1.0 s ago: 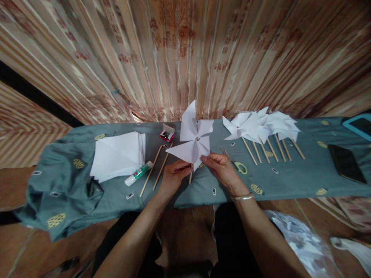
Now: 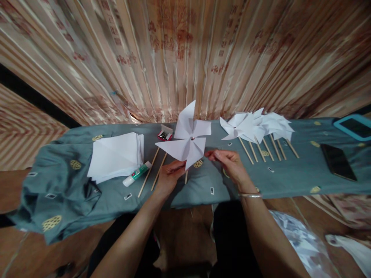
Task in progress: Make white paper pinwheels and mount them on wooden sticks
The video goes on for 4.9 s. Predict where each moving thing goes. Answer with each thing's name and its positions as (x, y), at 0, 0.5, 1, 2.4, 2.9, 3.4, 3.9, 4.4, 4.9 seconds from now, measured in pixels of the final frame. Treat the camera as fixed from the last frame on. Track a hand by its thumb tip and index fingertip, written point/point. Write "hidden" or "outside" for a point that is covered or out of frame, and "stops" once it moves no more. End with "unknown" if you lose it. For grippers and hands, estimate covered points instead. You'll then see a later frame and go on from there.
right hand: (213, 152)/(210, 158) (219, 141)/(220, 138) (208, 150)/(209, 150) (218, 144)/(217, 139) (209, 150)/(208, 151) (194, 162)/(192, 166) (207, 152)/(205, 151) (203, 153)/(201, 154) (215, 160)/(210, 165)

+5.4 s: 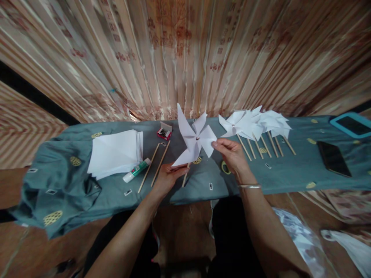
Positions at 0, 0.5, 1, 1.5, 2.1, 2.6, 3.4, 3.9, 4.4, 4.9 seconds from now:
white paper pinwheel on a wooden stick: (197, 138) (191, 136) (192, 136) (193, 135) (193, 135) (191, 133) (202, 118) (234, 113) (234, 124) (232, 126)
left hand: (190, 169)/(189, 164) (187, 167)/(187, 161) (190, 166)/(190, 162) (189, 167)/(188, 163) (189, 167)/(188, 161) (191, 164)/(189, 159) (196, 159)/(191, 149) (191, 163)/(188, 153) (190, 165)/(188, 156) (189, 169)/(188, 160)
right hand: (212, 145)/(213, 143) (201, 154)/(199, 155) (192, 160)/(191, 163) (219, 141)/(218, 142) (206, 149)/(204, 151) (196, 163)/(193, 163) (203, 166)/(205, 171) (236, 150)/(237, 155) (240, 154)/(242, 159) (242, 153)/(247, 157)

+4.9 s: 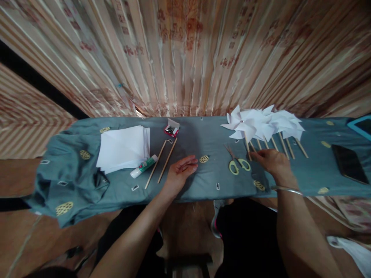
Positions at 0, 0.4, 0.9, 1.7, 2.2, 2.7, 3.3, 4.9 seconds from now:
square sheet of white paper: (122, 146) (122, 146) (122, 146) (122, 146) (122, 146) (120, 148) (120, 145) (135, 128)
left hand: (198, 167)/(195, 158) (185, 170)/(187, 166) (186, 182)/(189, 184) unknown
right hand: (251, 153)/(256, 158) (218, 151)/(220, 154) (186, 150)/(186, 151) unknown

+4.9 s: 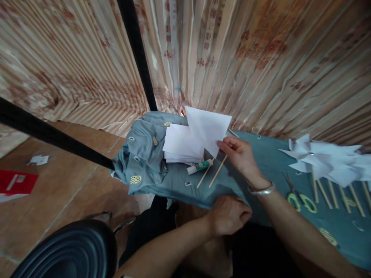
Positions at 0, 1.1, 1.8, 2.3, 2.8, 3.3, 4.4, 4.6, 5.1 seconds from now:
square sheet of white paper: (207, 128) (260, 183) (255, 179) (254, 179) (255, 181) (259, 183) (282, 192) (272, 190) (257, 188)
left hand: (249, 214)/(249, 221) (241, 191)/(243, 181) (258, 215)/(262, 193) (255, 217)/(254, 191) (245, 213)/(245, 188) (235, 207)/(238, 186) (262, 200)/(267, 194) (258, 199)/(259, 198) (243, 200)/(244, 197)
right hand: (217, 143)/(219, 149) (282, 199)/(275, 196) (273, 185)/(267, 181) (272, 184)/(266, 178) (272, 192)/(275, 178) (291, 198)/(289, 183) (274, 214)/(269, 197) (283, 217)/(267, 199) (277, 209)/(267, 206)

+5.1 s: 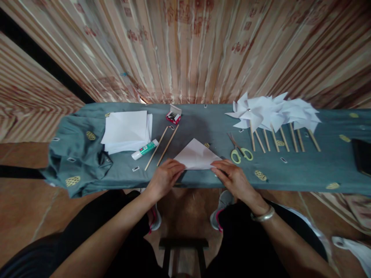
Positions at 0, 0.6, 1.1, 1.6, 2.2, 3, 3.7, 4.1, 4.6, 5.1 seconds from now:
square sheet of white paper: (197, 156) (194, 153) (194, 151) (194, 151) (194, 151) (197, 152) (195, 151) (195, 152) (192, 148) (193, 143)
left hand: (183, 170)/(188, 168) (183, 163)/(185, 150) (199, 184)/(198, 161) (200, 185)/(198, 160) (200, 185)/(197, 161) (191, 183)/(189, 161) (179, 184)/(176, 163) (173, 180)/(171, 168) (176, 153)/(175, 146) (183, 147)/(181, 145)
right hand: (213, 169)/(208, 169) (208, 153)/(208, 155) (208, 150)/(208, 153) (208, 150)/(208, 153) (208, 151)/(209, 150) (219, 159)/(227, 144) (213, 157)/(214, 148) (212, 156)/(211, 154) (215, 151)/(213, 151) (238, 148)/(238, 144)

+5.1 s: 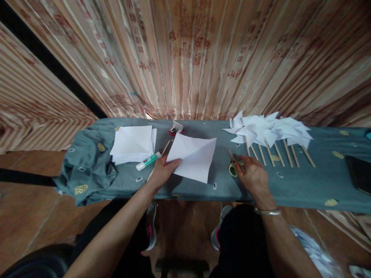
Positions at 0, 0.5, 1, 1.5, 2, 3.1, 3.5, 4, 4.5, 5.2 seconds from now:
square sheet of white paper: (192, 157) (177, 128) (196, 126) (185, 120) (169, 118) (185, 126) (186, 126) (186, 127) (185, 127) (189, 129)
scissors with light green handles: (234, 163) (236, 167) (230, 171) (221, 174) (204, 177) (199, 170) stops
left hand: (184, 160)/(182, 158) (184, 143)/(182, 144) (204, 140)/(197, 139) (195, 136)/(189, 137) (182, 136)/(177, 143) (190, 146)/(188, 151) (191, 147)/(189, 150) (190, 146)/(189, 150) (190, 146)/(188, 150) (192, 149)/(190, 152)
right hand: (235, 162)/(235, 159) (236, 170)/(239, 166) (237, 176)/(233, 169) (223, 178)/(221, 171) (207, 187)/(200, 175) (198, 177)/(191, 168) (199, 177)/(193, 167) (196, 177)/(192, 168) stops

